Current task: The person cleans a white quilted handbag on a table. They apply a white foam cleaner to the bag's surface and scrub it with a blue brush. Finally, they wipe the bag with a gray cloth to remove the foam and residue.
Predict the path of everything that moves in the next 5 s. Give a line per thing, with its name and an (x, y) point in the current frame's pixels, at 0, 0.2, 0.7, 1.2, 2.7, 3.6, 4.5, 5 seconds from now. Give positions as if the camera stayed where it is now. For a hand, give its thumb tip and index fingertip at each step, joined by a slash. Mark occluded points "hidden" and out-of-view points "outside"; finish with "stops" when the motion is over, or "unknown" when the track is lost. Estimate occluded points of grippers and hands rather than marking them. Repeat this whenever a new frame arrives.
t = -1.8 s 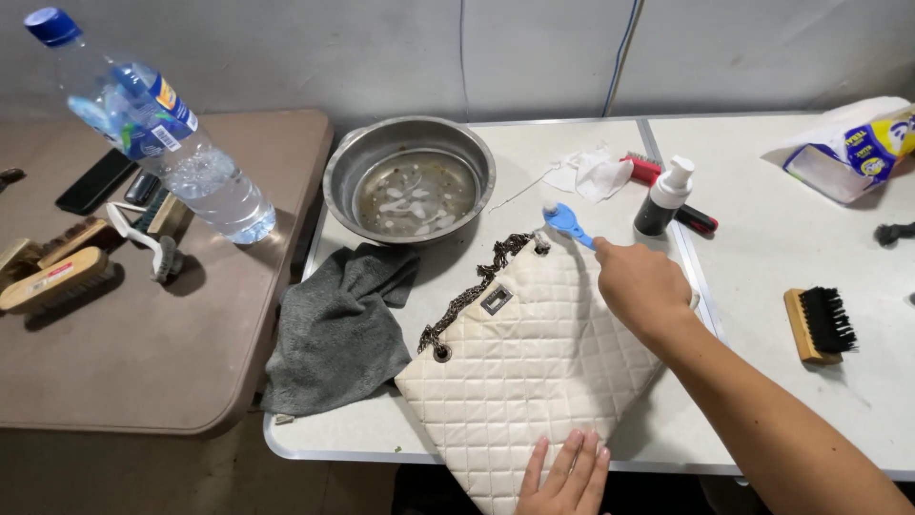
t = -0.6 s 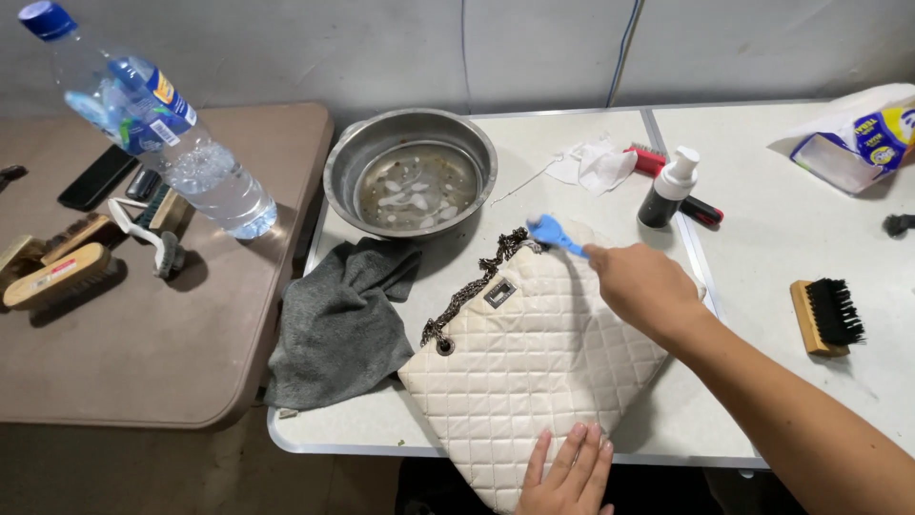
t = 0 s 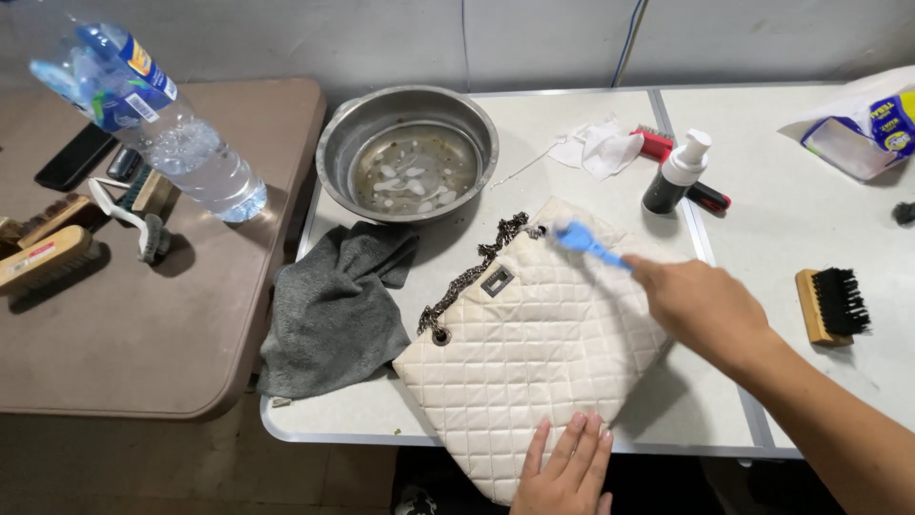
blue long-handled brush: (626, 265) (611, 314) (658, 338) (723, 336) (723, 403) (732, 384) (732, 397) (757, 339)
right hand: (648, 270)/(622, 261) (628, 325)/(607, 310) (685, 355)/(653, 328) (761, 356)/(716, 324) (751, 451)/(722, 393) (757, 393)/(718, 373) (757, 425)/(722, 388) (781, 362)/(756, 329)

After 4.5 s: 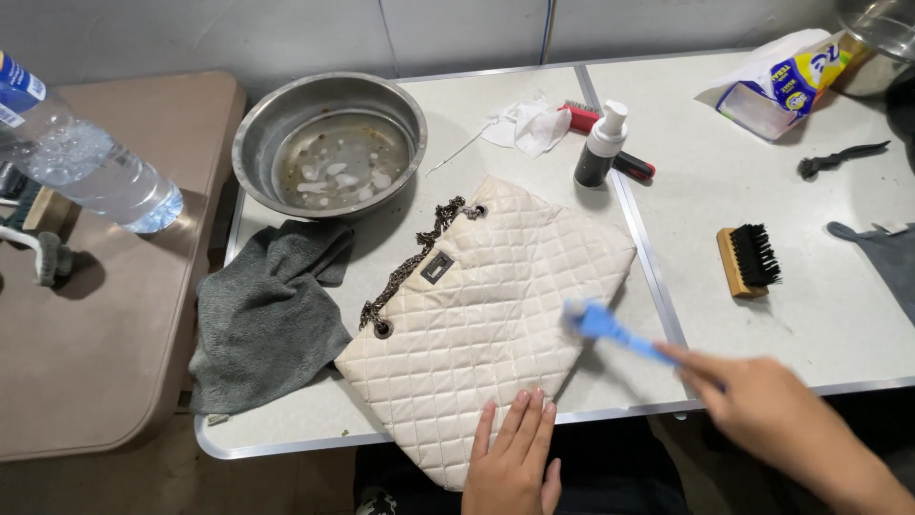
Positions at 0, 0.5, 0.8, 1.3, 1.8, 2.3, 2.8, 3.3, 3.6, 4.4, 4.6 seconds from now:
blue long-handled brush: (663, 356) (682, 298) (670, 333) (658, 299) (585, 389) (610, 383) (638, 388) (639, 361) (641, 380) (655, 387) (675, 367)
left hand: (557, 458)/(554, 405) (556, 460)/(553, 407) (555, 459)/(553, 408) (565, 472)/(558, 425) (492, 443)/(442, 374) (491, 447)/(440, 373) (487, 448)/(437, 376) stops
right hand: (686, 380)/(655, 348) (702, 317)/(680, 288) (691, 346)/(665, 321) (677, 308)/(657, 290) (613, 415)/(580, 375) (643, 405)/(611, 371) (672, 420)/(636, 376) (662, 390)/(635, 346) (667, 425)/(644, 371) (687, 398)/(656, 385) (708, 381)/(676, 366)

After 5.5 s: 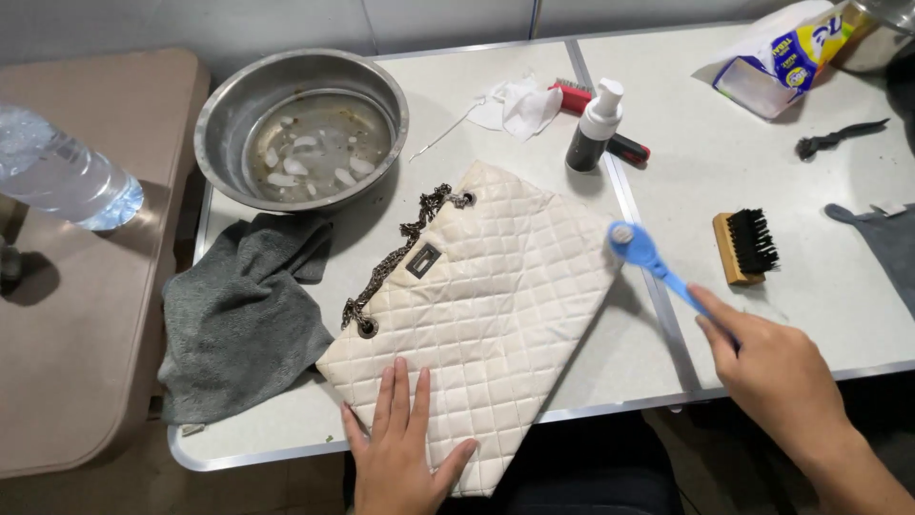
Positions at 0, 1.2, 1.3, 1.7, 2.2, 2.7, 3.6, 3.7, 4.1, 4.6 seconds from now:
blue long-handled brush: (688, 298) (660, 296) (652, 295) (653, 294) (658, 259) (591, 347) (602, 322) (591, 360) (637, 343) (694, 303)
left hand: (474, 442)/(424, 369) (474, 443)/(425, 371) (474, 444)/(425, 371) (475, 445)/(427, 372) (475, 445)/(426, 370) (477, 440)/(427, 368) (473, 439)/(425, 370) (474, 437)/(425, 368) (368, 415)/(340, 372) (223, 360)/(196, 345)
right hand: (707, 327)/(690, 289) (681, 319)/(656, 284) (669, 308)/(642, 286) (678, 310)/(649, 290) (678, 267)/(656, 253) (613, 357)/(580, 341) (625, 325)/(597, 303) (608, 371)/(577, 348) (657, 357)/(620, 333) (703, 328)/(701, 282)

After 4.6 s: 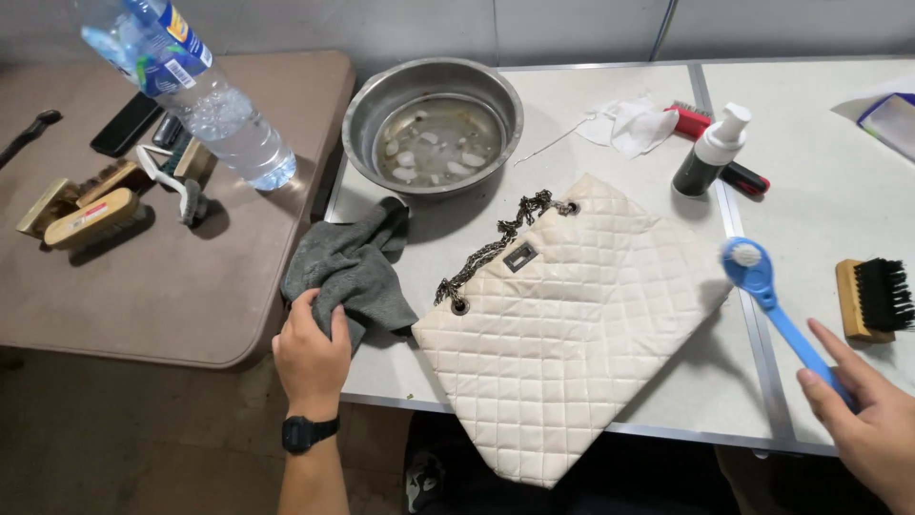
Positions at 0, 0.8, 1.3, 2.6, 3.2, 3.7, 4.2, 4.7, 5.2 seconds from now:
blue long-handled brush: (798, 343) (847, 361) (838, 369) (822, 344) stops
gray cloth: (345, 275) (401, 332) (469, 401) (609, 343) (654, 268) (552, 283) (591, 290) (551, 253) (588, 251)
right hand: (803, 374)/(808, 325) (854, 384)/(862, 357) (832, 387)/(848, 355) (586, 376)/(592, 315) (635, 257)/(653, 224) (527, 287)/(534, 235) (585, 299)/(589, 254) (533, 264)/(518, 226) (574, 273)/(573, 221)

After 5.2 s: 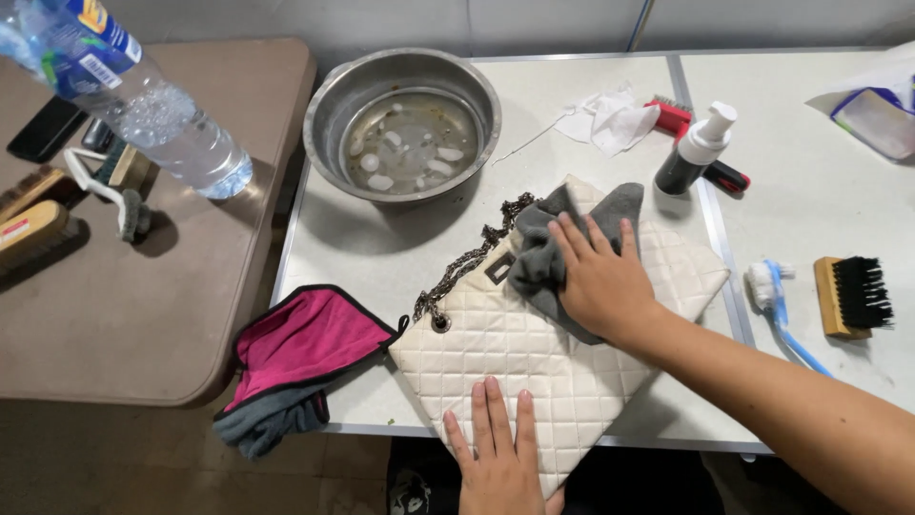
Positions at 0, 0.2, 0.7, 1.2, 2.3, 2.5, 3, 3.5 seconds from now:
gray cloth: (569, 257) (584, 235) (589, 304) (612, 284) (586, 312) (569, 367) (628, 288) (557, 361)
right hand: (555, 281)/(553, 226) (576, 250)/(567, 187) (582, 325)/(565, 270) (585, 293)/(606, 234) (583, 340)/(579, 275) (596, 396)/(562, 343) (625, 306)/(644, 246) (585, 402)/(561, 348)

